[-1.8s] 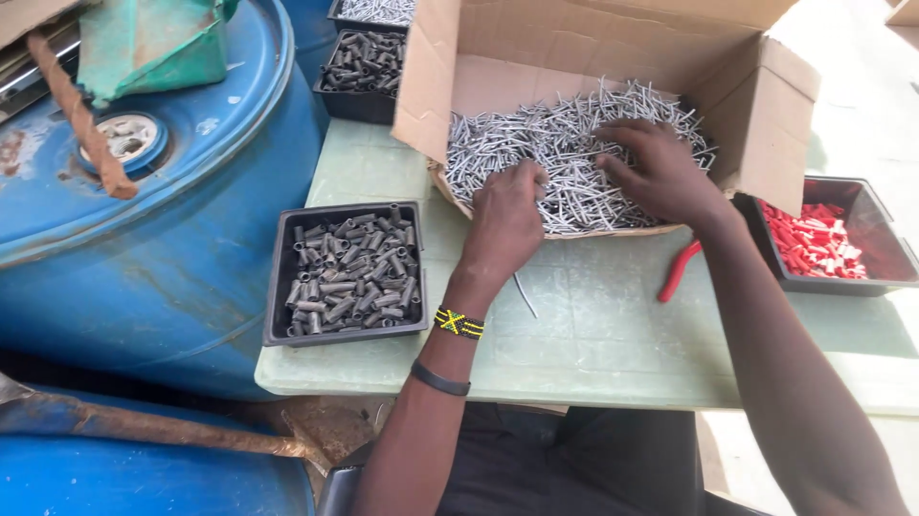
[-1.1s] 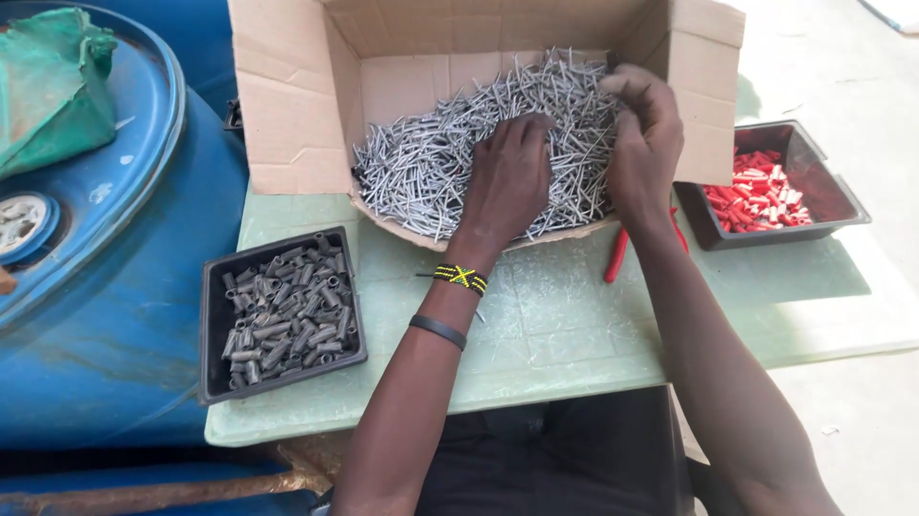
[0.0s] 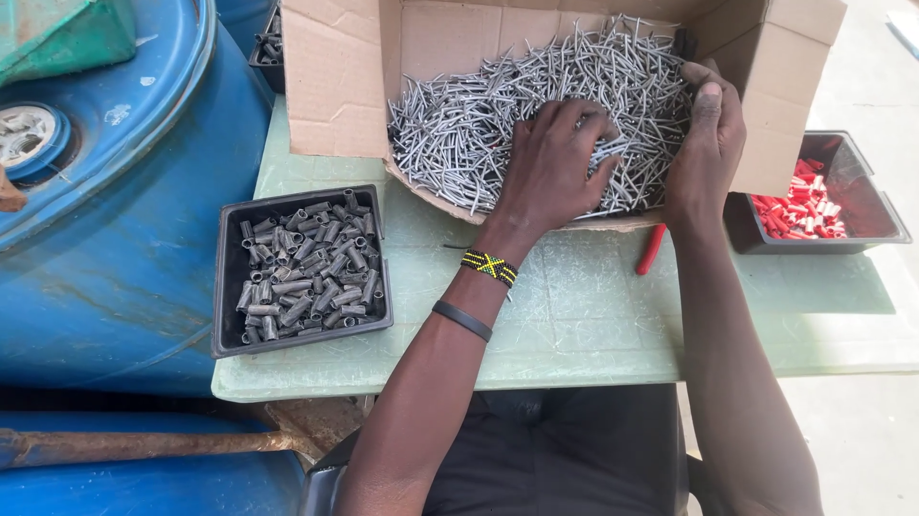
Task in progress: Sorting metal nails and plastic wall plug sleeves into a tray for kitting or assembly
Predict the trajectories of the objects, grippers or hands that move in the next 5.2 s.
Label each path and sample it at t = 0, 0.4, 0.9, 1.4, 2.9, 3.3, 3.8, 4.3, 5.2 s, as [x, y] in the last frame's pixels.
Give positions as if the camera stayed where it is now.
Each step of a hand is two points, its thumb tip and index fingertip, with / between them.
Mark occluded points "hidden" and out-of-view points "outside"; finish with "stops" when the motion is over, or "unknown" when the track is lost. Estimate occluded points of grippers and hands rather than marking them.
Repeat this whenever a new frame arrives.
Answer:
left hand: [618, 161]/[609, 136] [525, 98]/[545, 98] [537, 128]/[553, 133] [547, 137]/[559, 113] [552, 116]/[546, 80] [578, 215]/[589, 106] [569, 170]/[569, 134] [567, 144]/[562, 114] [523, 188]/[551, 176]
right hand: [712, 87]/[684, 71] [684, 96]/[648, 89] [583, 152]/[563, 150] [554, 144]/[554, 146] [557, 179]/[555, 137] [562, 168]/[570, 142] [615, 113]/[601, 98] [570, 157]/[576, 125] [578, 153]/[578, 129]

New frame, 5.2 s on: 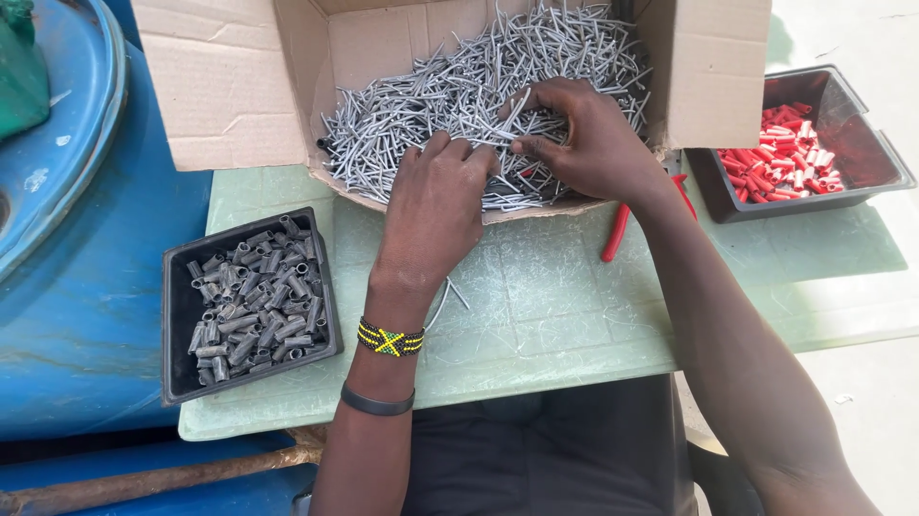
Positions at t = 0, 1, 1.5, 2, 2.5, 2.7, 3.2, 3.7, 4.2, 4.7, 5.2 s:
dark grey plastic sleeve: hidden [485, 127] [492, 109] [407, 154] [180, 276] hidden hidden hidden hidden hidden hidden
dark grey plastic sleeve: hidden hidden hidden hidden hidden hidden hidden [552, 186] [459, 154] [167, 255] hidden
left hand: [461, 190]/[488, 174] [480, 147]/[474, 133] [495, 121]/[499, 115] [410, 173]/[407, 156] [202, 278]/[178, 253] [351, 241]/[365, 218] [513, 191]/[532, 197] [561, 195]/[538, 198] [469, 163]/[453, 166] [181, 243]/[189, 229] [527, 203]/[547, 217]
right hand: [509, 145]/[505, 119] [523, 92]/[503, 85] [497, 159]/[502, 151] [497, 163]/[508, 161] [498, 166]/[512, 159] [501, 151]/[513, 146] [550, 80]/[521, 90] [547, 78]/[516, 99] [525, 94]/[504, 125] [518, 103]/[502, 129] [581, 54]/[529, 95]

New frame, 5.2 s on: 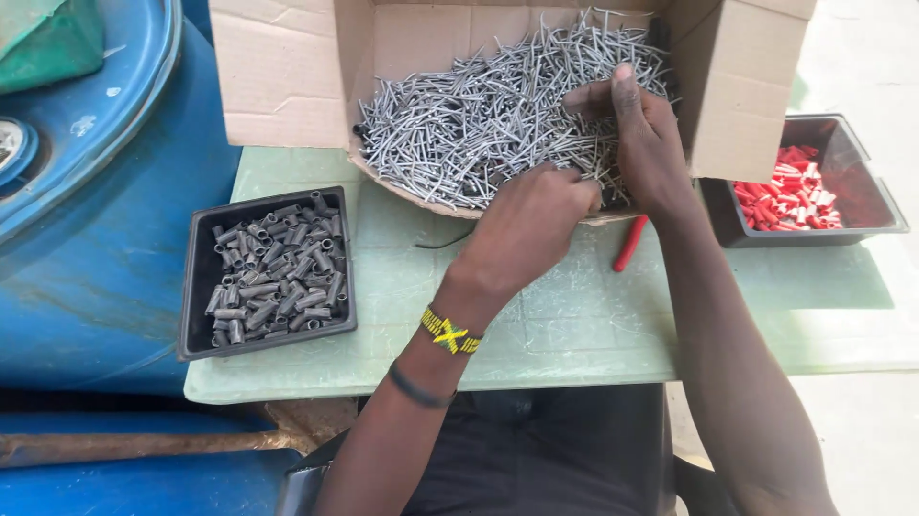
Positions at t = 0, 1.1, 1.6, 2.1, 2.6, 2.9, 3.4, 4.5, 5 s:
dark grey plastic sleeve: hidden hidden [393, 177] [211, 214] hidden hidden hidden hidden hidden
left hand: [551, 203]/[569, 218] [608, 187]/[615, 188] [375, 179]/[388, 169] [196, 192]/[219, 214] [147, 200]/[197, 204] [462, 184]/[480, 168] [542, 175]/[581, 132] [575, 184]/[583, 192] [585, 190]/[587, 201]
right hand: [625, 67]/[567, 102] [703, 47]/[617, 85] [689, 50]/[611, 91] [675, 54]/[606, 95] [676, 53]/[607, 95] [676, 54]/[605, 94] [700, 49]/[614, 81] [686, 51]/[605, 95] [679, 53]/[602, 101]

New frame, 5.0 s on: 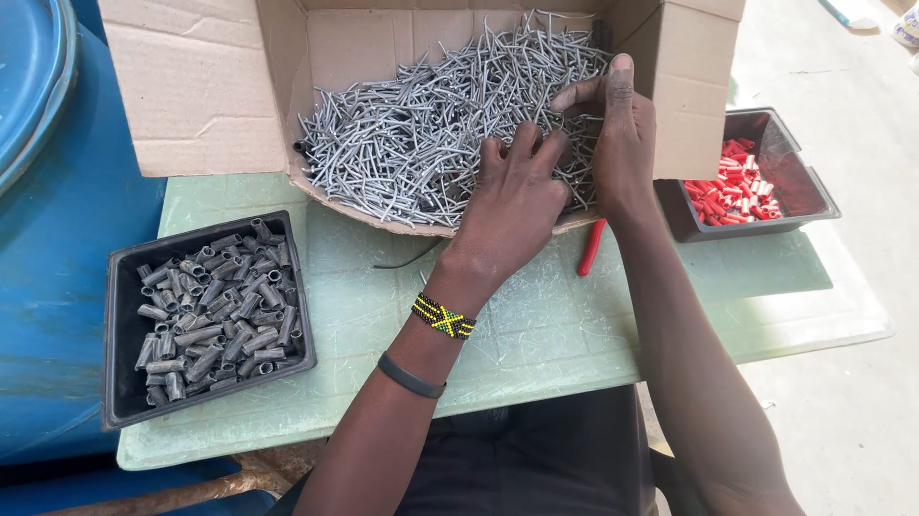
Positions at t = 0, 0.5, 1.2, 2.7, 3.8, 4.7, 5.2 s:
dark grey plastic sleeve: hidden hidden hidden hidden [490, 73] [98, 317] hidden
left hand: [546, 198]/[549, 209] [538, 210]/[542, 214] [550, 211]/[538, 206] [562, 224]/[534, 227] [488, 88]/[495, 79] [116, 310]/[109, 305] [464, 200]/[487, 176]
right hand: [630, 59]/[557, 109] [622, 63]/[554, 111] [618, 66]/[553, 114] [619, 62]/[551, 113] [541, 91]/[511, 117] [527, 110]/[513, 135] [588, 80]/[558, 88]

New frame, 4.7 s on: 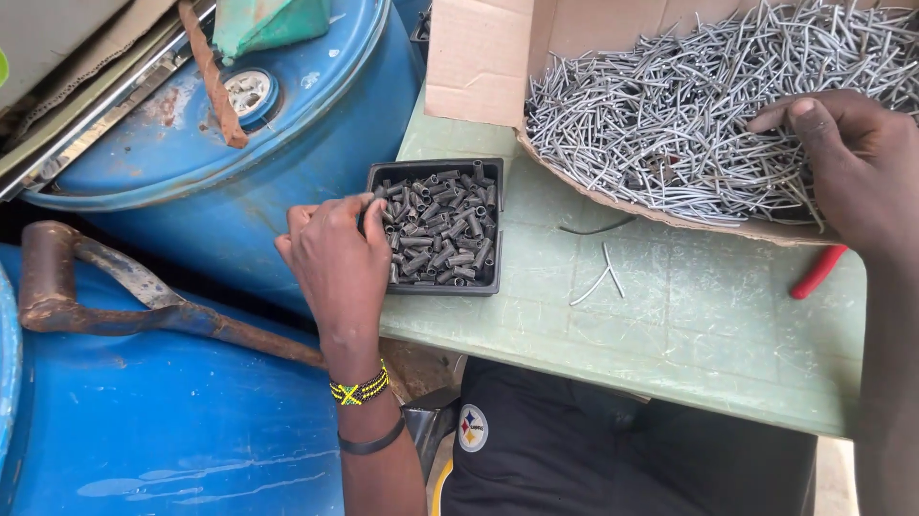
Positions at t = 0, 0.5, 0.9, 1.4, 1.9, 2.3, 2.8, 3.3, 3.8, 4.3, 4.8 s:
left hand: [377, 207]/[371, 203] [705, 172]/[739, 153] [823, 207]/[861, 167] [846, 173]/[855, 138] [811, 186]/[820, 166] [806, 162]/[811, 141] [817, 204]/[833, 181] [803, 215]/[842, 190] [798, 183]/[863, 148] [804, 203]/[796, 191] [805, 182]/[801, 193]
right hand: [796, 95]/[762, 122] [904, 65]/[849, 73] outside outside outside/[894, 75] outside/[892, 77] outside/[880, 87] outside/[885, 88] outside/[882, 93] outside/[859, 102] outside/[861, 103]

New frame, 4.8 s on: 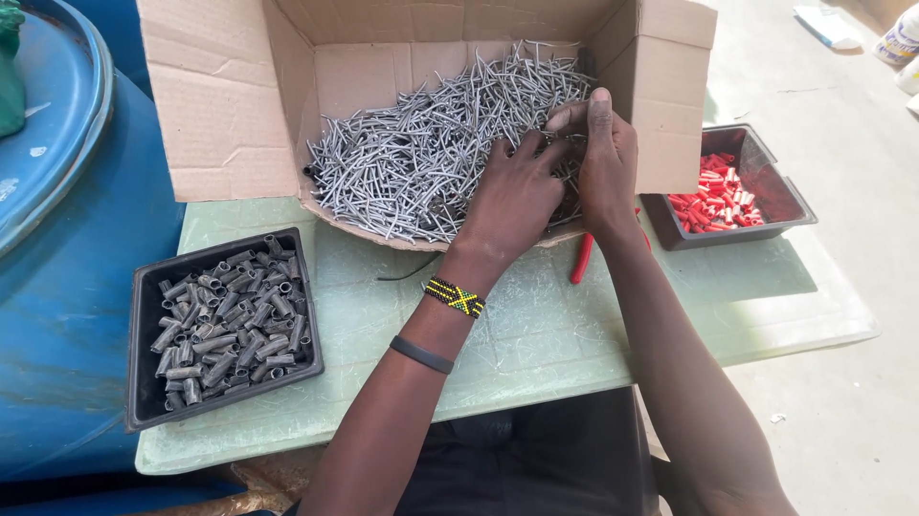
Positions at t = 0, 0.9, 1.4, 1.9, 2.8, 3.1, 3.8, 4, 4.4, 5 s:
small red and dark grey plastic sleeve: hidden [515, 136] [513, 134] [512, 134] [511, 139] [509, 135] [517, 131] [516, 126] [519, 127] [533, 131]
left hand: [547, 192]/[548, 201] [514, 141]/[507, 140] [504, 136]/[499, 129] [508, 124]/[509, 120] [507, 139]/[514, 139] [498, 139]/[510, 133] [498, 127]/[515, 120] [502, 124]/[514, 110] [512, 119]/[515, 105] [524, 130]/[527, 118]
right hand: [606, 90]/[552, 131] [564, 100]/[533, 116] [512, 146]/[508, 112] [508, 149]/[514, 114] [503, 156]/[512, 129] [503, 155]/[513, 126] [519, 142]/[527, 114] [517, 140]/[522, 114] [515, 140]/[524, 113] [535, 135]/[536, 114]

